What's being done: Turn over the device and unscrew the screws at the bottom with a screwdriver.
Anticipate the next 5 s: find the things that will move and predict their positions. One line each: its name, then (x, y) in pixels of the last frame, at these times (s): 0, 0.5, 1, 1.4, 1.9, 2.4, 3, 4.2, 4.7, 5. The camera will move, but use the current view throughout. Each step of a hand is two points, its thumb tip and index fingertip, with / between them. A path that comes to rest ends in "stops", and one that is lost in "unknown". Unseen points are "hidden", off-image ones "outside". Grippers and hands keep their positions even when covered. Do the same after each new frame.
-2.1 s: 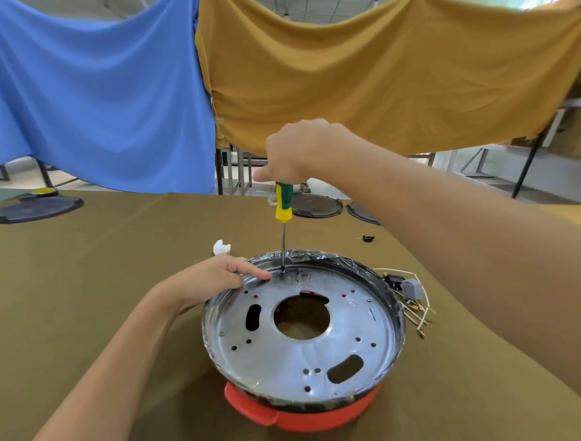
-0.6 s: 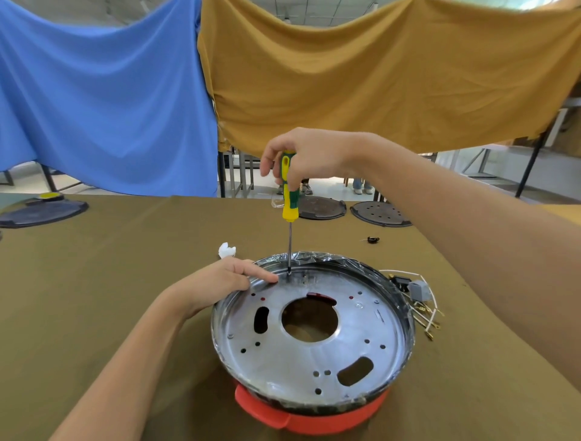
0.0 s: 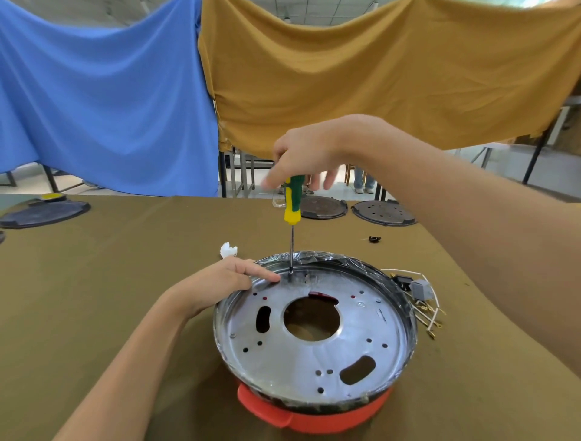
green and yellow screwdriver: (292, 213) (296, 210) (286, 213) (285, 214) (289, 213) (291, 214) (294, 212) (294, 216) (312, 209) (336, 204)
small silver screw: (291, 274) (291, 274) (291, 273) (290, 274) (290, 273) (291, 274) (291, 273) (293, 273) (301, 264) (283, 258)
left hand: (249, 283)/(282, 280) (250, 283)/(283, 280) (247, 284)/(282, 280) (249, 285)/(283, 281) (247, 284)/(283, 281) (248, 283)/(282, 281) (249, 282)/(283, 282) (262, 277)/(278, 280) (273, 278)/(281, 276) (288, 271)/(286, 248)
right hand: (268, 186)/(289, 183) (270, 185)/(300, 177) (261, 185)/(268, 180) (283, 187)/(270, 183) (289, 187)/(276, 182) (290, 188)/(275, 182) (273, 190)/(286, 179) (296, 188)/(278, 180) (319, 189)/(303, 182) (356, 183)/(351, 171)

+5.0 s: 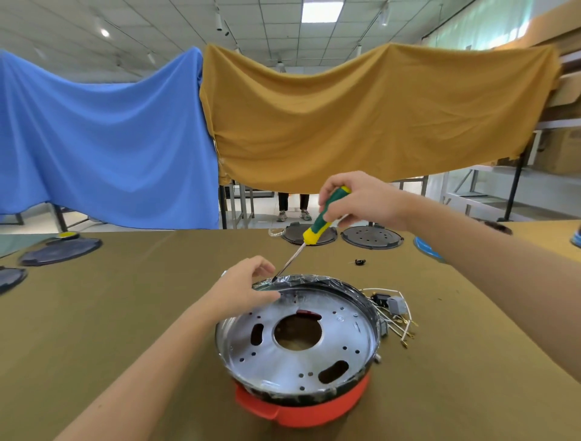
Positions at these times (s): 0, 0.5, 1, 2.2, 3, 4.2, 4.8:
green and yellow screwdriver: (312, 235) (337, 256) (336, 268) (346, 276) (368, 261) (409, 298) (394, 281)
red cooker with round metal plate: (299, 348) (299, 348) (299, 348) (299, 348) (299, 348) (290, 344) (274, 314)
small silver screw: (271, 281) (271, 280) (264, 279) (271, 280) hidden hidden (423, 347)
left hand: (278, 292)/(276, 273) (271, 283)/(274, 283) (262, 280)/(262, 286) (270, 278)/(268, 291) (282, 282)/(295, 289) (256, 302)/(257, 272) (214, 305)/(215, 305)
right hand: (327, 218)/(322, 208) (356, 242)/(362, 235) (360, 256)/(364, 253) (366, 257)/(364, 263) (367, 276)/(352, 269) (429, 337)/(426, 324) (371, 293)/(379, 302)

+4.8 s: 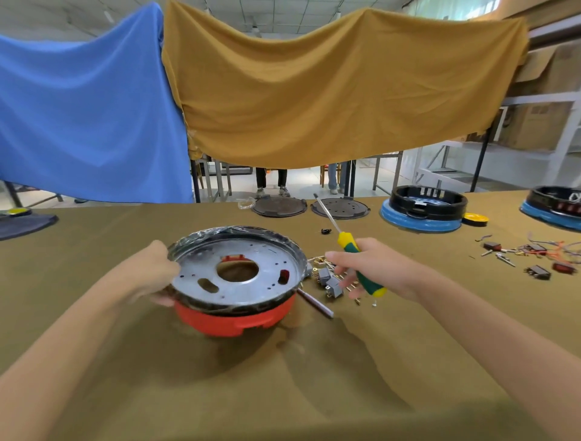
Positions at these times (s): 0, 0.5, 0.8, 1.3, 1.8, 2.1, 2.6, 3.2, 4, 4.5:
green and yellow screwdriver: (348, 243) (320, 240) (317, 251) (263, 237) (268, 224) (258, 226) (255, 222) (251, 219) (239, 213) (221, 215)
red cooker with round metal plate: (236, 280) (241, 290) (241, 316) (246, 319) stops
left hand: (172, 272)/(174, 273) (179, 278)/(181, 280) (179, 289)/(180, 293) (199, 271)/(221, 252) (200, 272)/(218, 252) (189, 276)/(214, 267) (187, 274)/(211, 271) (193, 281)/(216, 273) (201, 281)/(218, 274) (201, 283)/(218, 275)
right hand: (325, 254)/(334, 263) (308, 270)/(316, 261) (311, 283)/(318, 274) (265, 239)/(271, 229) (271, 193)/(286, 199) (260, 193)/(272, 200) (253, 188)/(265, 193) (247, 186)/(257, 189) (230, 187)/(237, 185) (194, 191)/(213, 180)

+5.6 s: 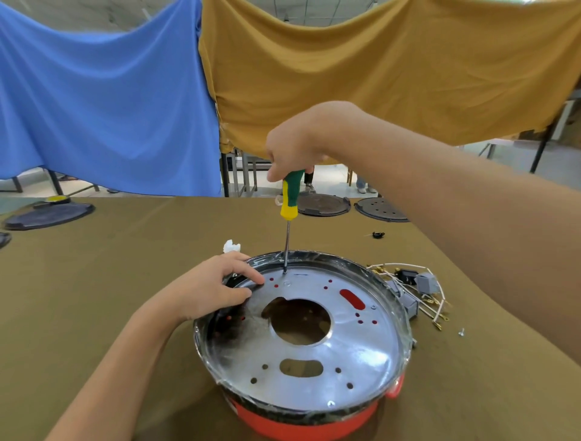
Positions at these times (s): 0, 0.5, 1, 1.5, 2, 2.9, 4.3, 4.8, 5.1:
right hand: (272, 174)/(296, 173) (269, 162)/(302, 166) (272, 168)/(309, 170) (269, 176)/(297, 170) (287, 182)/(275, 172) (268, 165)/(304, 166) (286, 180)/(278, 175) (280, 178)/(278, 170) (237, 176)/(272, 173)

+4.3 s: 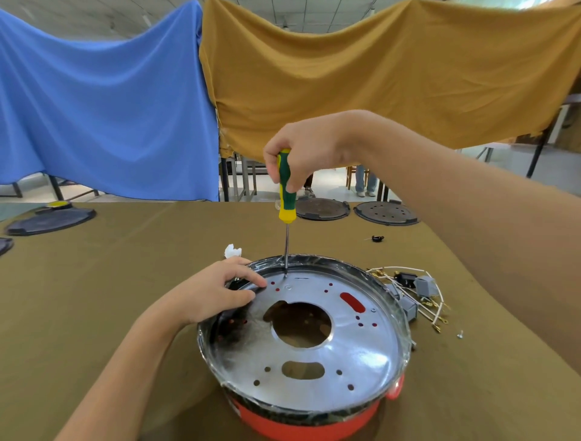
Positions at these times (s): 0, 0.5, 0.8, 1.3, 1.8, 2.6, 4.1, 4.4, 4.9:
right hand: (286, 185)/(278, 181) (281, 184)/(279, 176) (239, 182)/(273, 179) (291, 191)/(282, 179) (282, 196)/(261, 176) (267, 179)/(281, 178) (281, 193)/(278, 182) (286, 187)/(274, 178) (271, 183)/(285, 176)

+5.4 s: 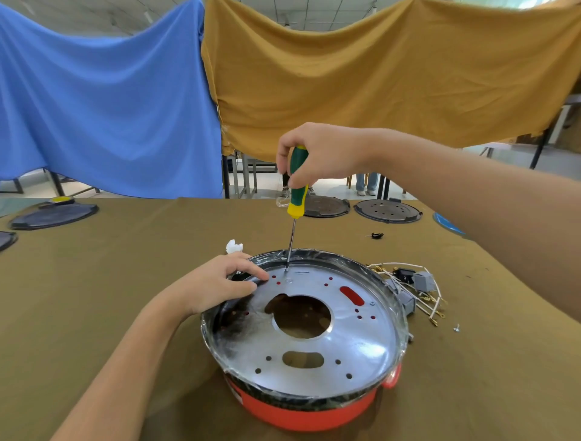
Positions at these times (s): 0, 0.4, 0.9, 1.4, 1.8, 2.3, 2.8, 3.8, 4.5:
green and yellow screwdriver: (296, 207) (299, 207) (317, 200) (326, 229) (328, 233) (327, 234) (352, 214) (373, 225) (370, 229)
small silver screw: (287, 267) (287, 268) (278, 259) (249, 240) (251, 240) (247, 244) (246, 226) (327, 240) (324, 246)
left hand: (259, 284)/(273, 278) (259, 284)/(274, 277) (260, 286)/(273, 281) (255, 245)/(254, 242) (251, 241)/(251, 246) (246, 246)/(249, 254) (244, 230)/(248, 230) (330, 239)/(341, 250) (321, 244)/(330, 259)
right hand: (289, 179)/(285, 170) (303, 183)/(292, 173) (335, 179)/(327, 165) (352, 220)/(353, 216) (355, 221)/(357, 218) (358, 216)/(358, 217) (379, 216)/(376, 217) (330, 242)/(353, 240) (330, 242)/(350, 244)

